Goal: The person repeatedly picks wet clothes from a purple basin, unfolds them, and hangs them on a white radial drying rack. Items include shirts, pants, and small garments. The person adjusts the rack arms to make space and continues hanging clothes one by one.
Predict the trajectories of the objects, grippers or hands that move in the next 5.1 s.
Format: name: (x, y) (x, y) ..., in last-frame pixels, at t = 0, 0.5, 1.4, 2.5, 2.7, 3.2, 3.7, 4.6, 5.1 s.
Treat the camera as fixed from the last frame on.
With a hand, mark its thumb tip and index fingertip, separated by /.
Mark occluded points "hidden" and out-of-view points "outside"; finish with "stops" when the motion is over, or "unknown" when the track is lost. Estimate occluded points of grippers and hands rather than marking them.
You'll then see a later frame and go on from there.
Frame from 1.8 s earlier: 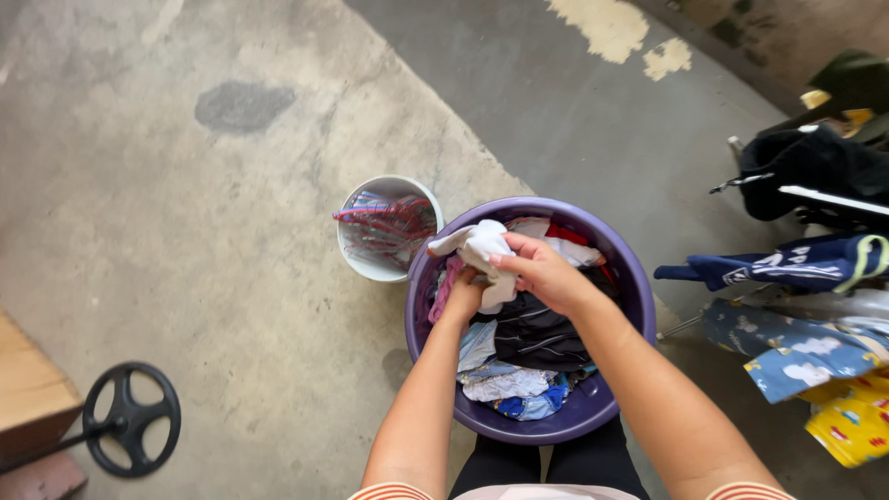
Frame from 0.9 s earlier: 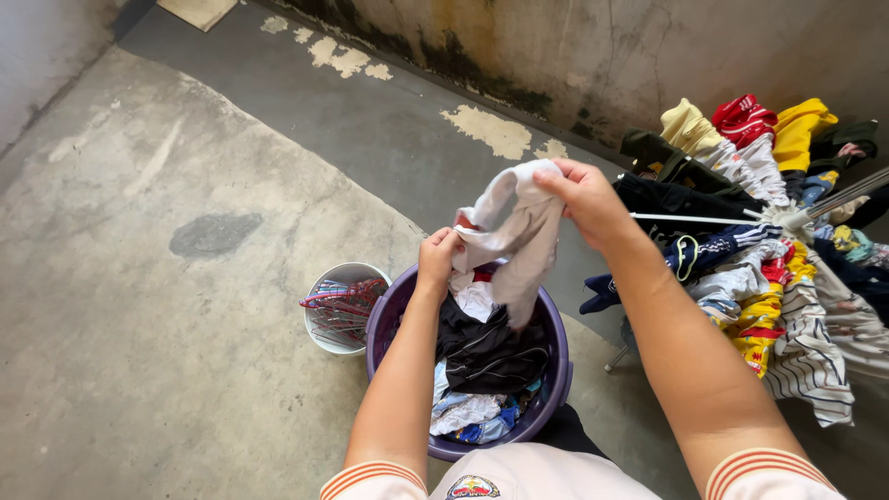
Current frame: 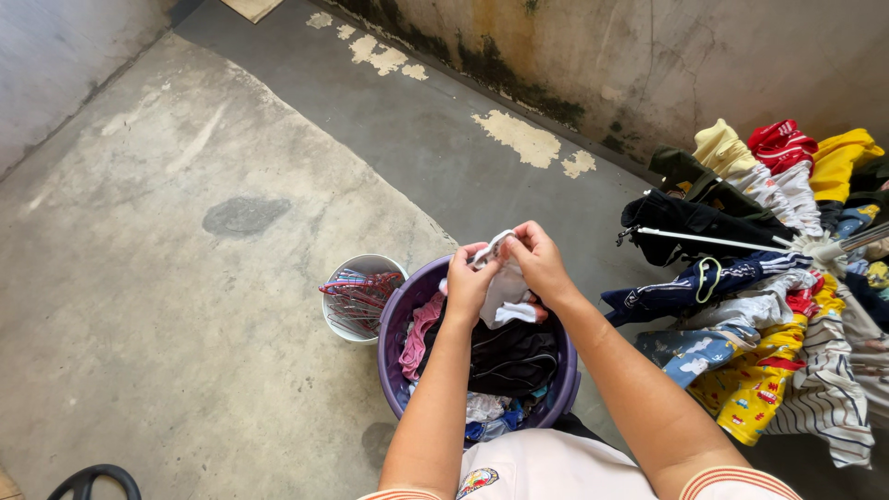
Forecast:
white patterned baby shirt: (506, 285) (529, 256) (565, 242) (517, 282) (513, 282) (529, 273) (528, 284) (529, 286) (522, 292)
left hand: (493, 261)/(483, 247) (496, 239)/(495, 238) (545, 218)/(558, 201) (504, 263)/(510, 255) (505, 261)/(504, 244) (535, 264)/(505, 241) (521, 266)/(527, 254) (523, 279)/(530, 260) (512, 266)/(514, 255)
right hand: (511, 240)/(510, 241) (581, 192)/(587, 192) (531, 229)/(518, 231) (538, 263)/(529, 265) (526, 280)/(534, 255) (528, 239)/(539, 225) (538, 248)/(547, 235) (534, 252)/(549, 241) (534, 261)/(521, 244)

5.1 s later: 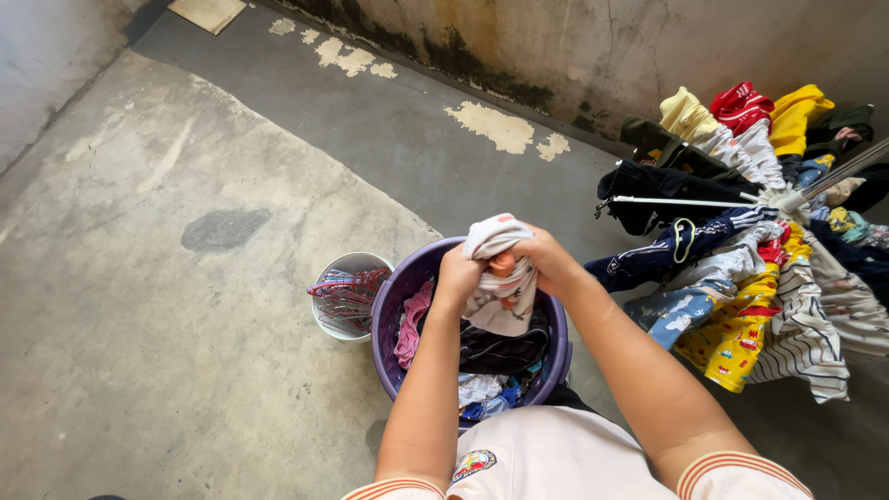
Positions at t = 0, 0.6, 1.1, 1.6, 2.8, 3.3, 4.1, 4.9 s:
white patterned baby shirt: (500, 281) (490, 272) (474, 265) (481, 260) (488, 292) (491, 287) (494, 285) (498, 289)
left hand: (488, 256)/(489, 246) (472, 232)/(484, 223) (436, 265)/(427, 263) (428, 256)/(432, 242) (469, 256)/(479, 255) (480, 271)/(459, 267) (475, 270)/(459, 268) (486, 278)/(486, 262)
right hand: (508, 248)/(494, 233) (496, 236)/(496, 227) (557, 125)/(550, 129) (569, 166)/(564, 161) (495, 266)/(500, 246) (498, 256)/(497, 241) (502, 262)/(504, 244) (498, 249)/(504, 243)

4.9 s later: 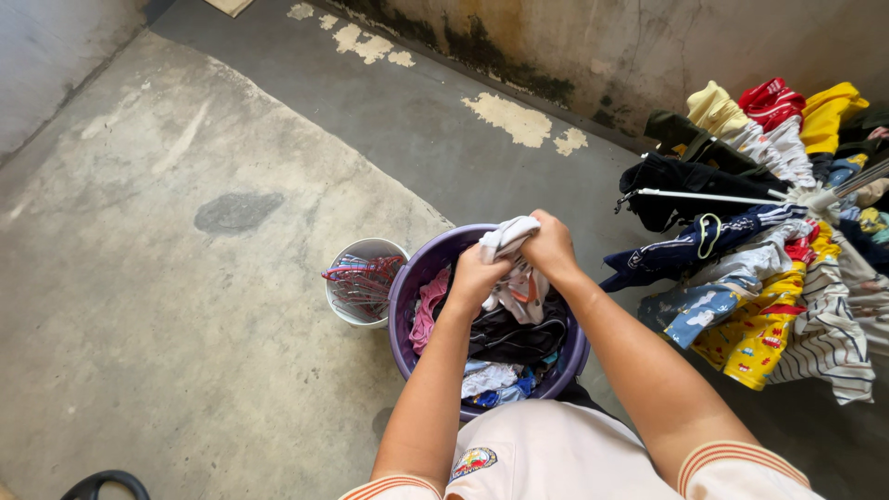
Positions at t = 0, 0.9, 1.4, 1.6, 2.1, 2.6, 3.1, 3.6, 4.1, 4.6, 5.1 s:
white patterned baby shirt: (517, 274) (505, 277) (474, 248) (468, 250) (471, 268) (497, 274) (514, 266) (545, 251) (566, 189) (598, 184) (641, 149)
left hand: (506, 261)/(506, 245) (480, 237)/(510, 237) (432, 224)/(446, 230) (398, 232)/(404, 242) (450, 217)/(466, 228) (476, 228)/(464, 227) (507, 226)/(494, 219) (550, 189)/(537, 186) (508, 78)/(497, 80) (481, 143)/(486, 136) (524, 55)/(521, 55)
right hand: (519, 233)/(525, 227) (514, 249)/(518, 229) (557, 185)/(557, 189) (629, 145)/(628, 149) (512, 223)/(508, 218) (491, 222)/(498, 211) (517, 204)/(520, 195) (560, 172)/(565, 164) (627, 200)/(640, 195) (704, 170)/(695, 147) (792, 82)/(782, 73)

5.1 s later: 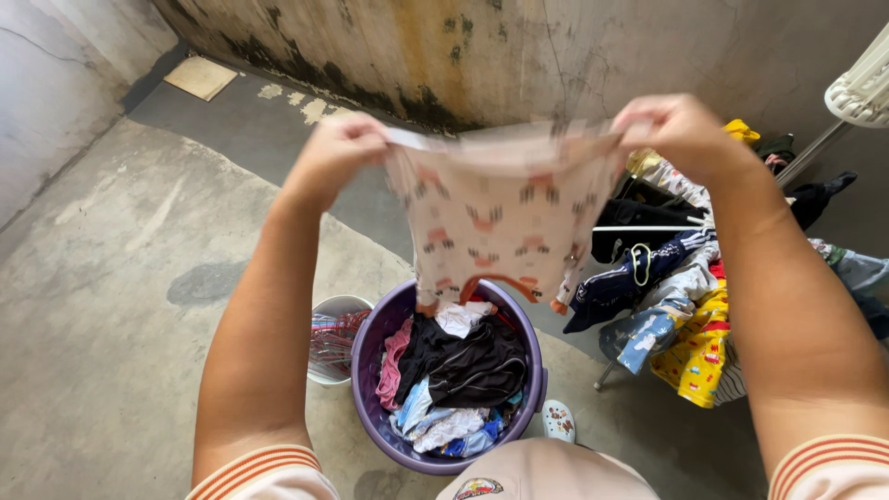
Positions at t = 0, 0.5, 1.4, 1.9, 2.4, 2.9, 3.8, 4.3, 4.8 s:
white patterned baby shirt: (497, 211) (481, 239) (492, 238) (558, 245) (585, 236) (597, 239) (607, 234) stops
white radial drying rack: (711, 222) (711, 222) (711, 222) (711, 222) (711, 222) (711, 222) (711, 222) (711, 222) (731, 138)
left hand: (392, 143)/(393, 142) (391, 215)/(400, 221) (430, 224)/(432, 226) (505, 238)/(506, 240) (546, 243)/(549, 244) (545, 253)/(541, 235) (617, 164)/(621, 157) (773, 83)/(767, 88) (792, 44)/(784, 59)
right hand: (615, 145)/(606, 138) (562, 209)/(557, 218) (556, 231)/(550, 232) (621, 242)/(621, 239) (640, 234)/(636, 229) (646, 242)/(646, 232) (760, 175)/(763, 168) (863, 115)/(870, 73) (868, 105)/(879, 75)

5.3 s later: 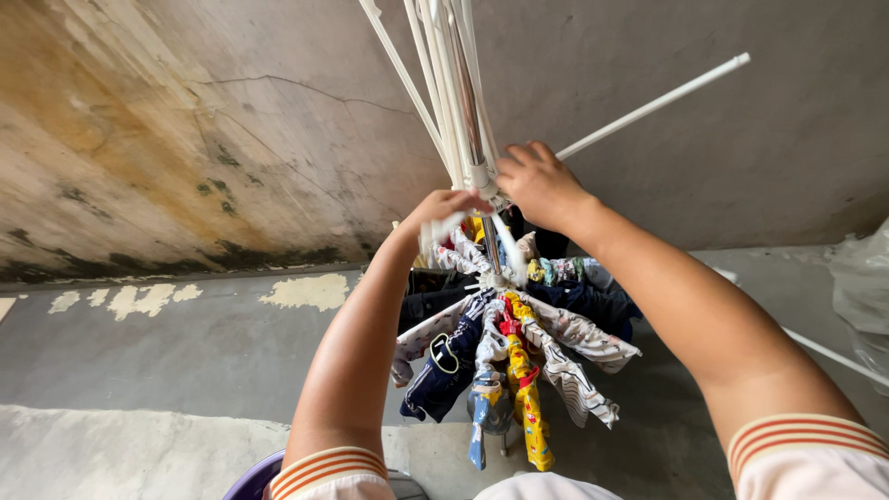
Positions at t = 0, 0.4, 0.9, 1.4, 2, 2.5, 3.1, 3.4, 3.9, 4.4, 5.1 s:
white radial drying rack: (483, 194) (475, 190) (474, 192) (479, 201) (481, 205) (480, 203) (477, 201) (477, 200) (484, 192) (512, 277) (512, 277)
left hand: (473, 192)/(487, 210) (482, 231)/(483, 224) (453, 215)/(442, 211) (445, 213)/(458, 176) (457, 224)/(459, 165) (460, 228)/(452, 170) (458, 230)/(449, 170) (460, 227)/(450, 169) (444, 245)/(449, 207) (338, 370)/(328, 343) outside
right hand: (518, 187)/(507, 182) (519, 166)/(507, 142) (522, 164)/(508, 144) (487, 174)/(466, 149) (477, 183)/(466, 163) (475, 173)/(474, 150) (469, 175)/(466, 152) (469, 177)/(468, 172) (475, 175)/(482, 154) (404, 268)/(415, 250) outside

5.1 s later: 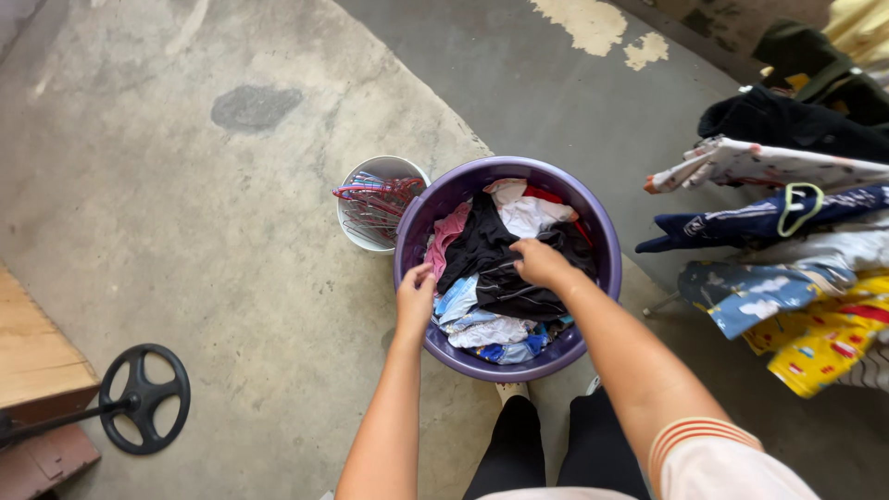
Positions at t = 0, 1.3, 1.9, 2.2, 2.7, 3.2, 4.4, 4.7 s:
small black garment: (481, 243) (525, 231) (580, 218) (583, 253) (620, 203) (718, 211) (714, 204) (693, 214)
left hand: (432, 275)/(431, 266) (487, 207)/(487, 166) (555, 166)/(563, 138) (513, 193)/(492, 175) (569, 237)/(560, 227) (646, 252)/(642, 246) (567, 264)/(574, 244) (642, 238)/(644, 205)
right hand: (516, 263)/(514, 247) (550, 277)/(566, 244) (558, 245)/(548, 241) (607, 213)/(607, 220) (720, 191)/(696, 186) (772, 174)/(779, 107) (776, 151)/(759, 114) (721, 181)/(695, 181)

